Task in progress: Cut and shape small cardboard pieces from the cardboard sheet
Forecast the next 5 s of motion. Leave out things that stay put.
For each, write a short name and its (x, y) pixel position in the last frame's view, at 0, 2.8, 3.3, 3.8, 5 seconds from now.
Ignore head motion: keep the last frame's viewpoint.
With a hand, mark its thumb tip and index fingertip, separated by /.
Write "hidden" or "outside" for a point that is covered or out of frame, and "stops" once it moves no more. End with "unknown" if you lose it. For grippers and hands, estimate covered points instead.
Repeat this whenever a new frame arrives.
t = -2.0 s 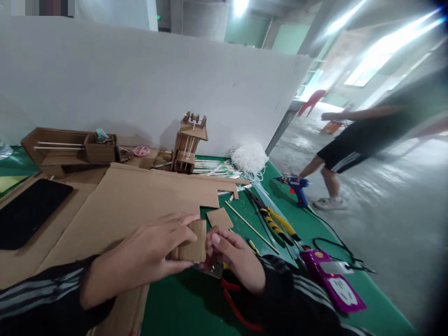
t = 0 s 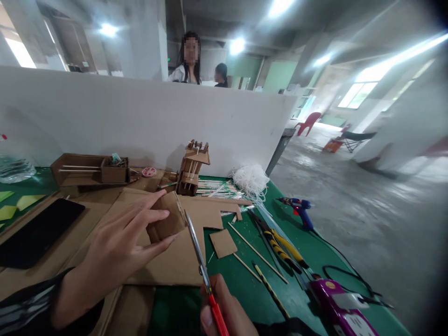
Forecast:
stack of small cardboard pieces: (167, 217) (183, 237) (184, 239) (189, 247) (192, 253)
left hand: (168, 231)/(164, 216) (183, 251)/(183, 238) (181, 252)/(182, 240) (187, 262)/(187, 251) (188, 265)/(190, 254)
right hand: (194, 310)/(201, 294) (198, 300)/(203, 290) unknown

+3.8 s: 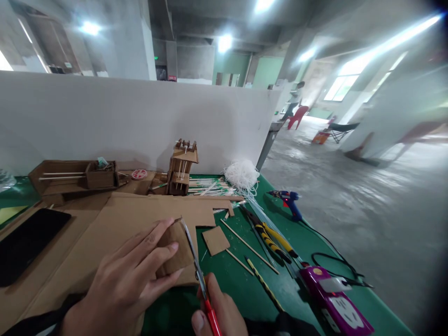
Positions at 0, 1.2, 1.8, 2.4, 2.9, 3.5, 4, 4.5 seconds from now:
stack of small cardboard pieces: (175, 248) (178, 254) (178, 252) (180, 256) (180, 256) (182, 258) stops
left hand: (173, 263)/(173, 252) (175, 266)/(175, 255) (176, 265)/(176, 255) (178, 264)/(180, 257) (178, 266)/(179, 259) (180, 268)/(179, 260) stops

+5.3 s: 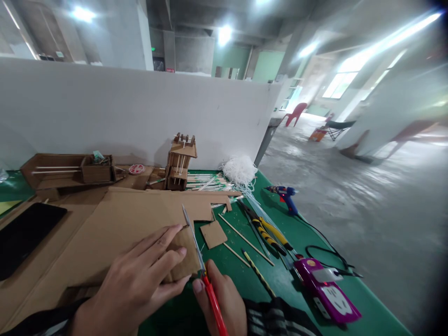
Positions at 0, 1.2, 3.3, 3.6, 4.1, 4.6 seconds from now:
stack of small cardboard pieces: (183, 255) (171, 253) (163, 231) (154, 231) (153, 231) (154, 225)
thin cardboard offcut: (214, 215) (214, 215) hidden hidden (210, 210) (208, 206)
left hand: (180, 265)/(182, 257) (171, 280)/(165, 248) (159, 242)/(169, 231) (156, 238)/(160, 225) (151, 239)/(163, 224) (158, 235)/(167, 223)

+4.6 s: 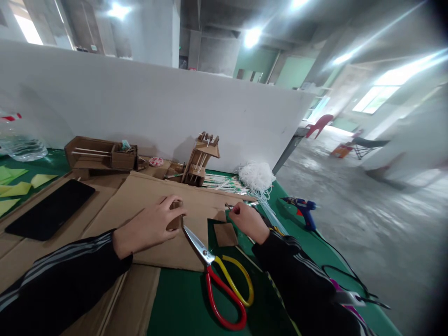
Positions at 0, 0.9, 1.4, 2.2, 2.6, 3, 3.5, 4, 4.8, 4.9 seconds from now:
stack of small cardboard pieces: (174, 217) (164, 222) (158, 224) (158, 224) (162, 224) (163, 224) (165, 221) (173, 233) (191, 235) (198, 247)
single cardboard square: (225, 234) (225, 234) (225, 234) (227, 234) (230, 230) (241, 220) (243, 223) (236, 229) (235, 244) (229, 250)
thin cardboard offcut: (229, 206) (203, 232) (121, 142) hidden hidden hidden hidden hidden hidden hidden
left hand: (177, 226)/(186, 216) (197, 241)/(199, 240) (125, 151)/(123, 144) (131, 148)/(125, 147) (163, 241)/(169, 208) (165, 230)/(175, 214) (167, 229)/(176, 214) (180, 242)/(185, 224) (186, 250)/(204, 229) (198, 263)/(214, 242)
right hand: (229, 212)/(232, 215) (206, 235)/(195, 234) (216, 240)/(208, 239) (226, 247)/(226, 221) (228, 239)/(232, 220) (244, 224)/(238, 214) (242, 224)/(236, 213) (230, 229)/(228, 217) (221, 252)/(222, 220) (220, 271)/(218, 229)

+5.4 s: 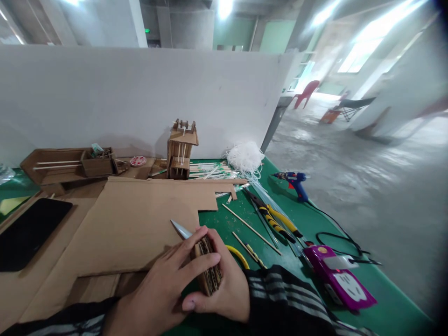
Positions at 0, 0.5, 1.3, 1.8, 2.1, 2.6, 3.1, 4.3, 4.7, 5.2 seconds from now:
stack of small cardboard pieces: (205, 265) (196, 258) (192, 253) (191, 255) (192, 258) (193, 260) (192, 261) (189, 240) (193, 243) (194, 251)
single cardboard square: (214, 261) (203, 254) (198, 251) hidden hidden hidden hidden hidden hidden hidden
left hand: (188, 290)/(216, 258) (195, 272)/(207, 250) (199, 280)/(205, 253) (185, 265)/(209, 259) unknown
right hand: (183, 317)/(194, 235) (194, 322)/(192, 220) (194, 290)/(192, 225) (204, 292)/(197, 217) (199, 297)/(186, 241) (196, 296)/(186, 248) (192, 283)/(185, 248) (192, 257)/(194, 234) (203, 254)/(198, 245) (196, 257)/(201, 244)

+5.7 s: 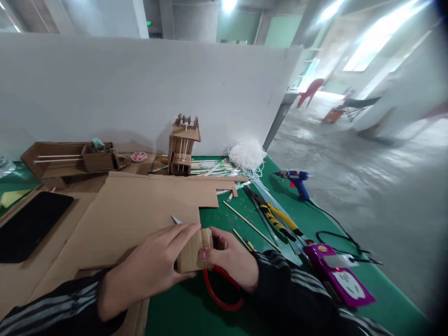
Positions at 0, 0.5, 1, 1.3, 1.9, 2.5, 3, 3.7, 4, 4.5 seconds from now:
stack of small cardboard pieces: (195, 250) (175, 247) (179, 249) (189, 250) (187, 251) (187, 265) (195, 264) (199, 270) (199, 268) (199, 266)
single cardboard square: hidden (202, 241) (201, 241) (195, 246) (193, 250) (199, 264) hidden hidden hidden hidden
left hand: (194, 272)/(202, 226) (191, 264)/(194, 215) (195, 273)/(198, 219) (202, 284)/(199, 224) (200, 286)/(194, 225) (206, 291)/(188, 225) (181, 258)/(203, 232) (188, 260)/(211, 243) stops
right hand: (198, 255)/(199, 242) (208, 243)/(196, 228) (206, 247)/(195, 226) (201, 247)/(193, 234) (200, 254)/(189, 239) (205, 265)/(182, 246) (193, 273)/(185, 239) (194, 285)/(185, 244) (191, 280)/(186, 243) (190, 285)/(188, 244)

